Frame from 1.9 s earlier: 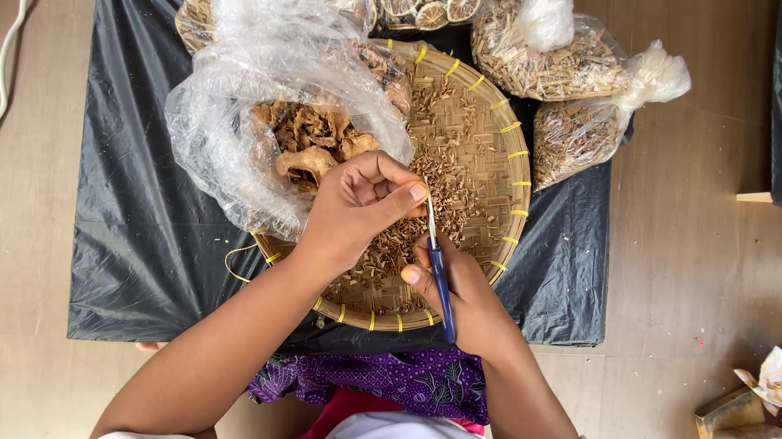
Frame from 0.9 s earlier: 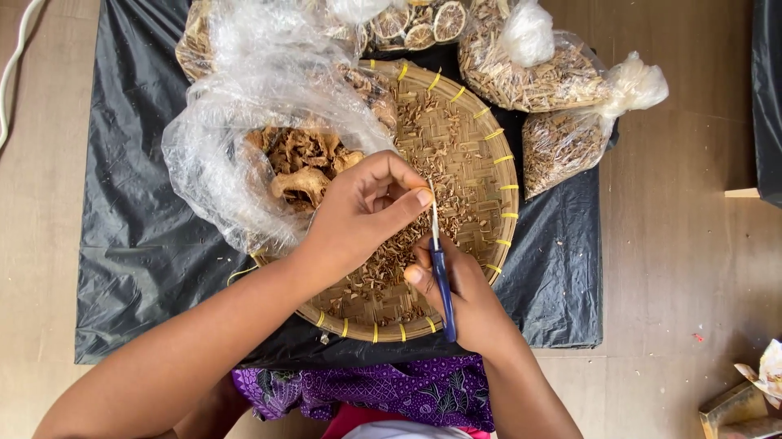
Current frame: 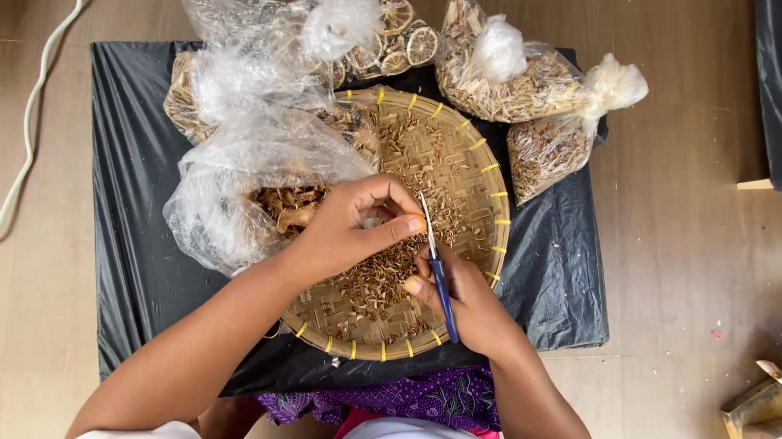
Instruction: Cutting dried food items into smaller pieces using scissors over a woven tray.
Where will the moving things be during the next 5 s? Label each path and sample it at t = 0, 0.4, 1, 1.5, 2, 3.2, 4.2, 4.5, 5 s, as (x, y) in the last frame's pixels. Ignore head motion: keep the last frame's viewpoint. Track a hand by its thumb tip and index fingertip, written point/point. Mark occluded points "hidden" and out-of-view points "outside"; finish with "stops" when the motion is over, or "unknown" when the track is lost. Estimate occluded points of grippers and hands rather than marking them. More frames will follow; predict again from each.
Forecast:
blue-handled scissors: (435, 262) (431, 269) (423, 274) (412, 274) (413, 276) (428, 274) (423, 276) stops
small dried root piece: (424, 219) (421, 221) (408, 212) (387, 212) (393, 223) (417, 211) (408, 215) (400, 213) (401, 214)
left hand: (422, 224)/(421, 221) (417, 226)/(414, 220) (402, 218)/(401, 210) (380, 215)/(379, 211) (390, 229)/(387, 224) (410, 214)/(405, 209) (405, 219)/(400, 223) (399, 216)/(393, 220) (399, 221)/(395, 220)
right hand: (408, 275)/(419, 280) (404, 285)/(411, 281) (389, 295)/(401, 280) (376, 303)/(399, 272) (375, 306)/(400, 274) (394, 296)/(406, 280) (391, 291)/(408, 293) (386, 286)/(396, 281) (385, 298)/(403, 289)

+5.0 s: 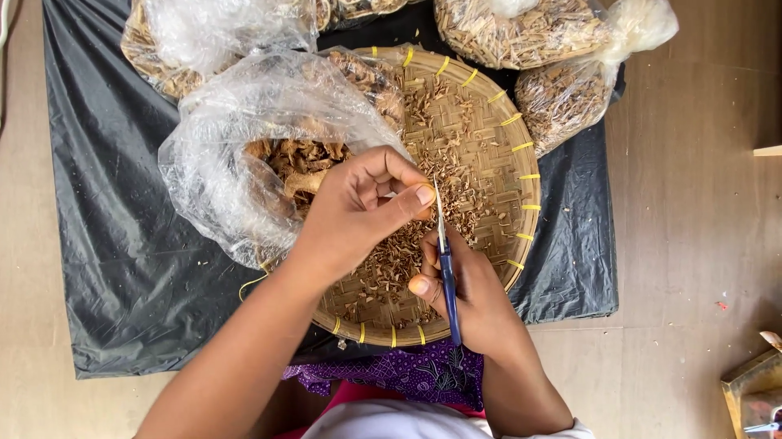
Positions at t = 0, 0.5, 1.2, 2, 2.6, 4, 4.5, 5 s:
left hand: (431, 196)/(425, 195) (422, 195)/(417, 196) (422, 199)/(417, 200) (426, 200)/(424, 195) (435, 207)/(433, 210) (425, 201)/(422, 202) (414, 198)/(418, 189) (420, 206)/(418, 199)
right hand: (410, 278)/(424, 266) (406, 277)/(419, 258) (403, 281)/(415, 255) (405, 280)/(420, 264) (412, 294)/(419, 266) (411, 269)/(412, 249) (400, 284)/(416, 263) (404, 279)/(417, 267)

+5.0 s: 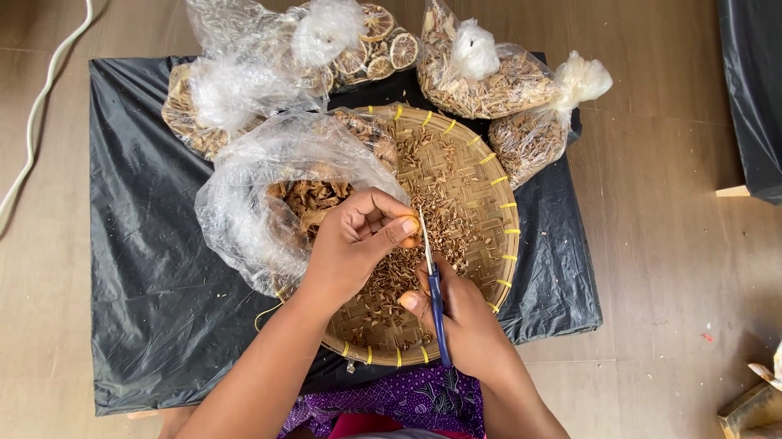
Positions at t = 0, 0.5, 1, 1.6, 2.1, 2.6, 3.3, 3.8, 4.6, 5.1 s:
blue-handled scissors: (433, 274) (421, 281) (422, 278) (431, 277) (454, 267) (448, 266) (445, 263) (436, 266) (422, 275) (417, 277)
small dried root piece: (417, 221) (405, 232) (406, 234) (405, 234) hidden hidden hidden hidden hidden hidden
large tan dried root slice: (313, 218) (313, 218) (313, 218) (313, 218) (313, 218) (333, 210) (349, 202) stops
left hand: (414, 227)/(412, 222) (405, 238)/(401, 229) (404, 239)/(401, 230) (405, 239)/(403, 231) (303, 214)/(319, 197) (311, 222)/(323, 198) (327, 210)/(349, 177) (349, 208)/(354, 185) (343, 198)/(346, 179) (345, 201)/(348, 182)
right hand: (404, 293)/(414, 286) (393, 300)/(407, 295) (395, 293)/(405, 287) (401, 297)/(417, 298) (422, 276)/(438, 274) (417, 278)/(432, 261) (416, 277)/(428, 266) (410, 283)/(426, 265) (406, 302)/(423, 270) (404, 300)/(420, 270)

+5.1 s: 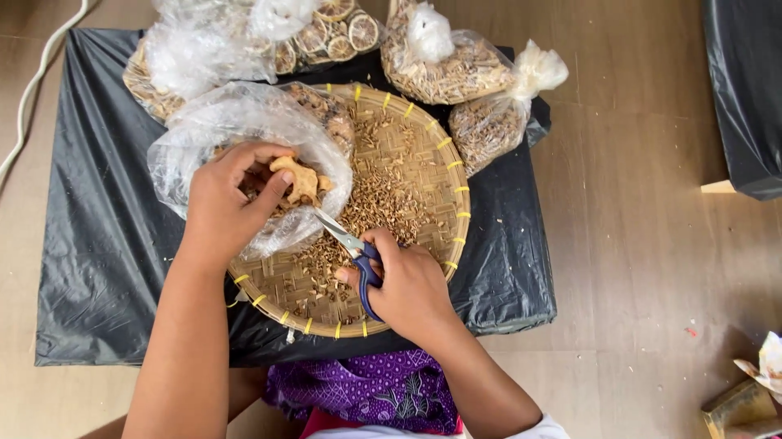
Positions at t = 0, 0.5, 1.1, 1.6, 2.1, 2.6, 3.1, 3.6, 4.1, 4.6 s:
blue-handled scissors: (360, 251) (355, 252) (354, 250) (352, 254) (349, 254) (349, 261) (363, 262) (364, 224) (353, 227) (344, 229)
large tan dried root slice: (298, 178) (297, 181) (301, 182) (299, 179) (304, 188) (321, 199) (332, 208) (319, 192) stops
left hand: (287, 168)/(291, 150) (283, 172)/(286, 154) (273, 170)/(282, 155) (266, 162)/(272, 152) (290, 182)/(295, 175) (321, 182)/(317, 184) (321, 192)/(321, 194) (103, 84)/(109, 61) (115, 121)/(70, 94) (111, 123)/(66, 93)
right hand: (344, 273)/(366, 246) (343, 274)/(364, 248) (343, 268)/(366, 247) (341, 272)/(362, 248) (341, 272)/(361, 247) (339, 278)/(359, 251) (347, 278)/(367, 254) (351, 243)/(372, 218) (335, 246)/(365, 218) (328, 244)/(359, 228)

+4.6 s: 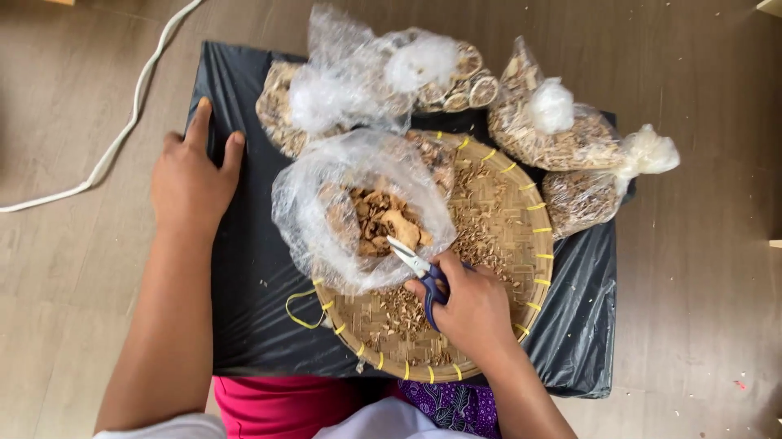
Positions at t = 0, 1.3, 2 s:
blue-handled scissors: (425, 271) (479, 261) (453, 271)
left hand: (238, 137)/(204, 103) (406, 250)/(420, 224) (402, 249)/(406, 203)
right hand: (410, 284)/(437, 270) (454, 272)/(462, 269) (431, 283)/(435, 248)

